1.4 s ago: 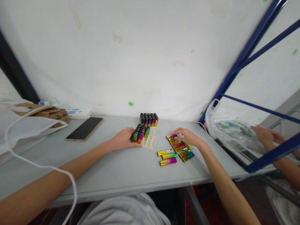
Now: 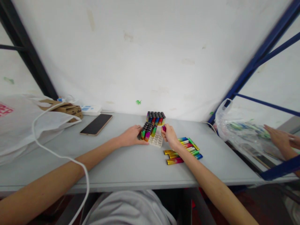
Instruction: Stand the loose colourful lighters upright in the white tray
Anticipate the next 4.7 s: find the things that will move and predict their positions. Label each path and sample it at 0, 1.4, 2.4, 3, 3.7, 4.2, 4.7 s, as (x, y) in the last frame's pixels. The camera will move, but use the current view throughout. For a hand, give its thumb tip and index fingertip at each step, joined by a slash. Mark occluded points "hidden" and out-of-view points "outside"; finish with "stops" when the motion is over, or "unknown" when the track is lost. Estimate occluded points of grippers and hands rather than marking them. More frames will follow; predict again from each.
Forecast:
pink and gold lighter: (165, 129) (154, 133) stops
green and gold lighter: (193, 144) (193, 144) (193, 144) (192, 144) (174, 121) (166, 129) (164, 130)
right hand: (162, 121)/(165, 132) (154, 129)/(157, 134) (186, 134)/(189, 138) (191, 142)/(189, 140) (174, 112)/(171, 123) (164, 121)/(167, 132) (162, 121)/(164, 134)

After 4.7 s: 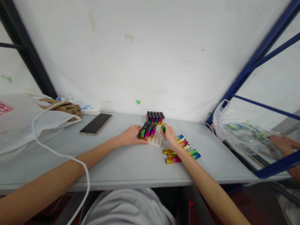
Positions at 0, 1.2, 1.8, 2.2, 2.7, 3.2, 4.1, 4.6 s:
green and gold lighter: (163, 129) (153, 134) (152, 134) (152, 134) (152, 134) (152, 134) (152, 134) hidden
pink and gold lighter: (173, 160) (173, 160) (173, 160) (173, 154) (175, 123) (170, 126) (165, 126) (154, 133)
right hand: (161, 121)/(163, 133) (152, 132)/(155, 129) (176, 144)/(183, 149) (178, 156)/(175, 155) (177, 113)/(175, 118) (169, 116)/(170, 128) (165, 118)/(161, 127) (153, 131)/(158, 135)

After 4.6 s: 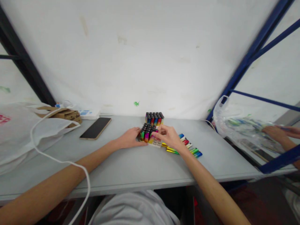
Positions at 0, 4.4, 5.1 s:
green and gold lighter: (173, 151) (165, 143) (161, 126)
right hand: (152, 132)/(159, 135) (167, 144)/(166, 142) (159, 119)/(161, 127)

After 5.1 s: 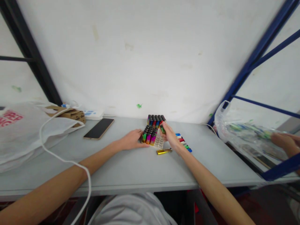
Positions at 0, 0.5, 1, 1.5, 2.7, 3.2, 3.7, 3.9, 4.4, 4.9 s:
silver and gold lighter: (164, 151) (164, 151) (164, 151) (164, 151) (164, 151) (164, 151) (167, 133) stops
right hand: (161, 122)/(162, 131) (159, 124)/(161, 136) (157, 128)/(160, 136) (158, 129)/(161, 135) (160, 133)/(163, 137) (169, 153)/(168, 151) (168, 128)/(164, 127) (164, 125)/(162, 127) (164, 129)/(169, 138) (164, 131)/(168, 138)

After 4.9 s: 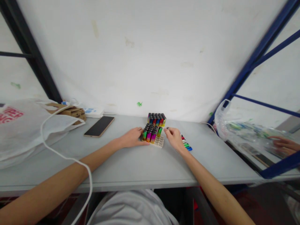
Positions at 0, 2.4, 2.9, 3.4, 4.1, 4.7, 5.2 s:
silver and gold lighter: (168, 130) (159, 133) (159, 133) (159, 133) (159, 133) hidden hidden
blue and gold lighter: hidden (174, 129) (180, 124) (171, 127) (171, 130) (162, 135) (158, 134)
right hand: (164, 129)/(169, 136) (176, 129)/(178, 128) (183, 119)/(181, 121) (167, 121)/(171, 131) (166, 127)/(169, 135) (161, 131)/(165, 139) (160, 135)/(165, 139)

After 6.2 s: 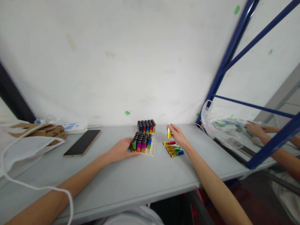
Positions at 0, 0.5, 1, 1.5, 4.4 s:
silver and gold lighter: (169, 131) (164, 133) (163, 135) (157, 138) (150, 145)
red and gold lighter: (169, 143) hidden hidden hidden (161, 138)
right hand: (168, 125)/(168, 131) (162, 127)/(165, 136) (162, 130)/(165, 138) (156, 133)/(154, 137) (159, 132)/(160, 135)

